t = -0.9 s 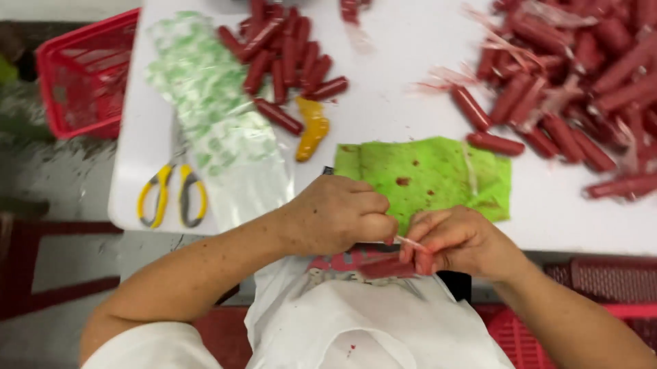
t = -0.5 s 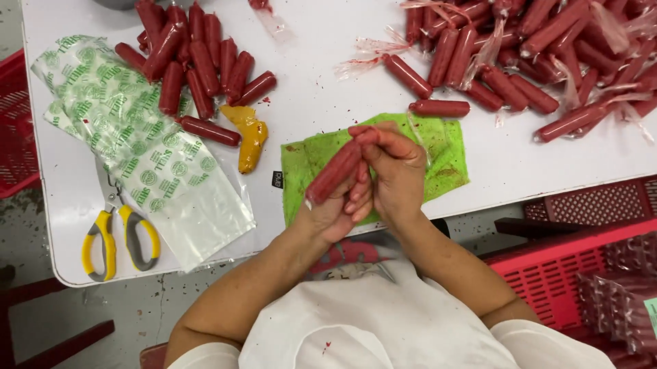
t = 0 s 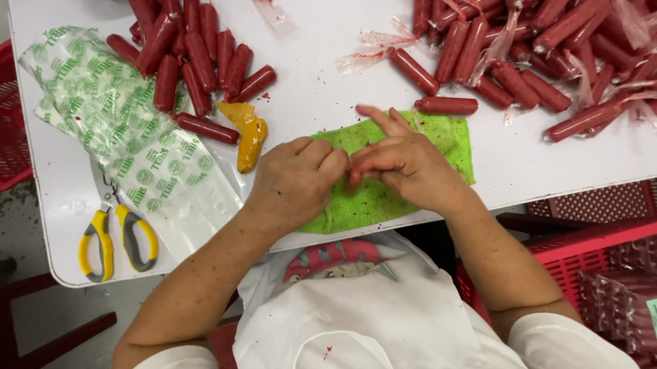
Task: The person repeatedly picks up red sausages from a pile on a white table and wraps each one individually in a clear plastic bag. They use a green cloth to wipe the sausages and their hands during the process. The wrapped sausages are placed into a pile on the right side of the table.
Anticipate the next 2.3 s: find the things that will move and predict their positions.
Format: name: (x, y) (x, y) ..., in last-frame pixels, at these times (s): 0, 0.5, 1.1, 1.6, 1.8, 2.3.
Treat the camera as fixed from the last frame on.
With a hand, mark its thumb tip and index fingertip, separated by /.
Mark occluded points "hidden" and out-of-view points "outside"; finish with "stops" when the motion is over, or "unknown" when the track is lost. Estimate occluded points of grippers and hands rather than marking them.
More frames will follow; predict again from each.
small red sausage in clear wrap: (351, 174) (345, 157) (357, 78) outside outside hidden
red sausage with loose plastic end: outside outside outside outside (355, 76) (363, 211)
left hand: (343, 157)/(340, 159) (365, 177)/(342, 148) (291, 55)/(318, 45) outside (345, 5)/(350, 3) (289, 233)/(310, 208)
right hand: (358, 171)/(352, 176) (349, 158)/(358, 145) (354, 86)/(347, 91) (358, 1)/outside (340, 52)/(328, 56) (345, 201)/(345, 197)

